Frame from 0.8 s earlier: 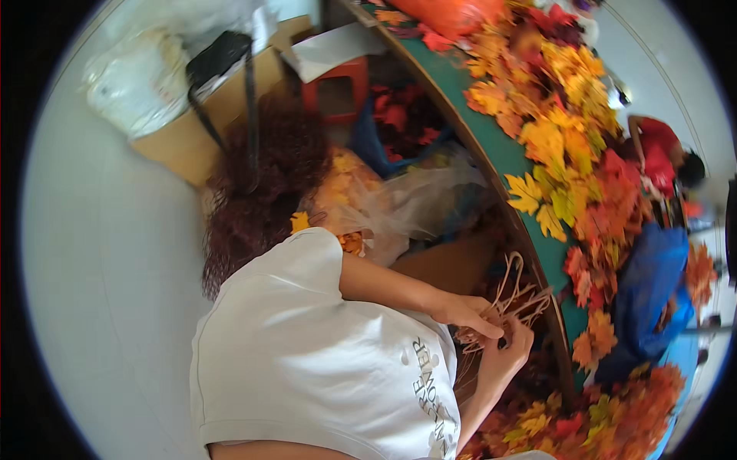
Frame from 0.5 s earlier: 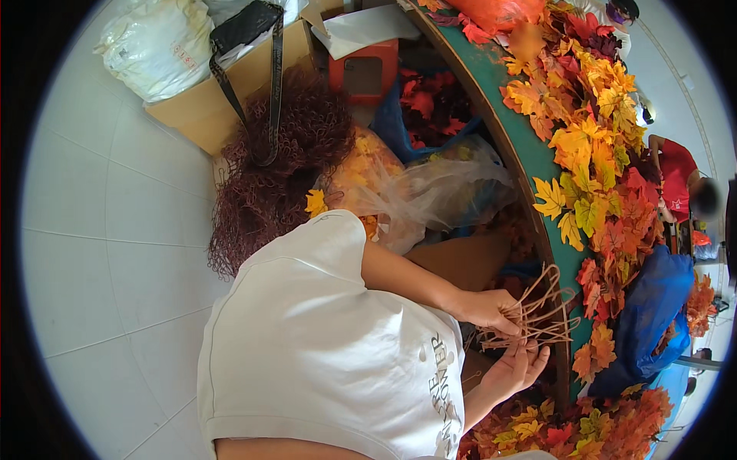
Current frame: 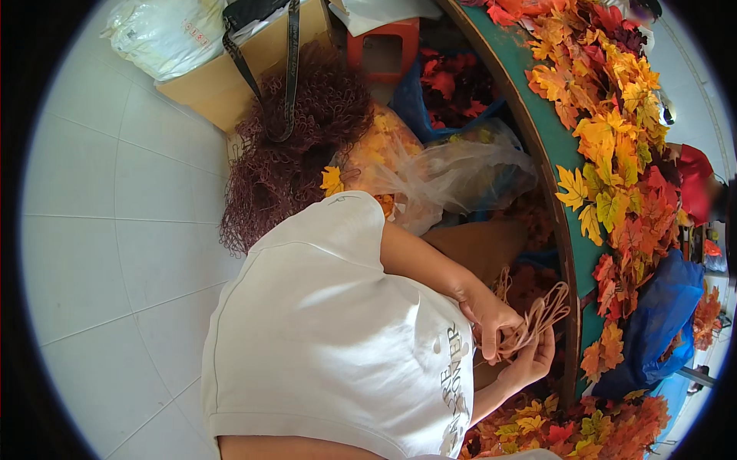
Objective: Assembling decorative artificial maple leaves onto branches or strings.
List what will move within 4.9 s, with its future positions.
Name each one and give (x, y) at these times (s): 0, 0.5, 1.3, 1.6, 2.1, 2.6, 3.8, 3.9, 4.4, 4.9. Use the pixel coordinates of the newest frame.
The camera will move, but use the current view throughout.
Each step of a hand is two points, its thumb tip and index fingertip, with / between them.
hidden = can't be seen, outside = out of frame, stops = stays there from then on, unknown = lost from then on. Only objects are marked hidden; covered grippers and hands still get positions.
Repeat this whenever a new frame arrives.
brown plastic vine stems: (530, 324) (534, 303) (532, 372) (518, 368) outside (561, 344) (553, 334) (551, 343) (526, 320) (524, 351)
left hand: (496, 358)/(518, 352) (526, 311)/(529, 316) (508, 243)/(511, 259) (502, 181)/(514, 195) (502, 97)/(509, 105) (637, 212)/(639, 229) (595, 217)/(582, 243) (590, 220)/(576, 250) (503, 214)/(500, 241) (505, 288)/(512, 282)
right hand: (539, 334)/(549, 324) (536, 321)/(543, 313) outside/(571, 455) outside unknown

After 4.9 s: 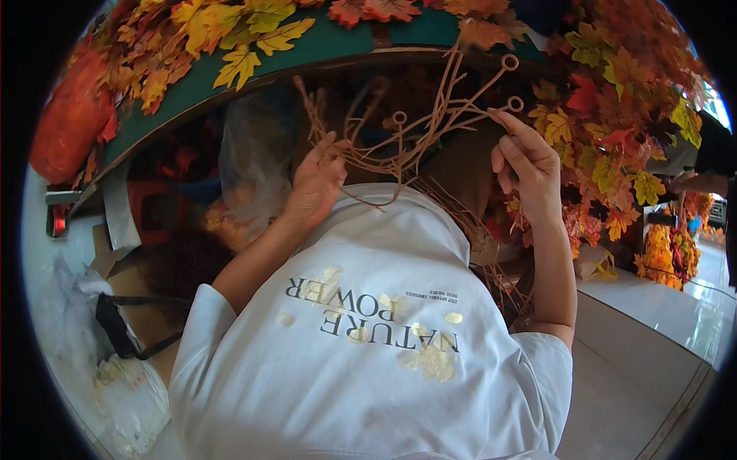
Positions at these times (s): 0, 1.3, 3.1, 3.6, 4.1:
brown plastic vine stems: (415, 144) (209, 244) (577, 268) (616, 259) (575, 254)
left hand: (332, 157)/(338, 138) (122, 274)/(122, 261) (537, 235)/(541, 234) (508, 220)/(524, 227) (492, 159)/(502, 147)
right hand: (507, 139)/(495, 113) (537, 138)/(527, 132) unknown

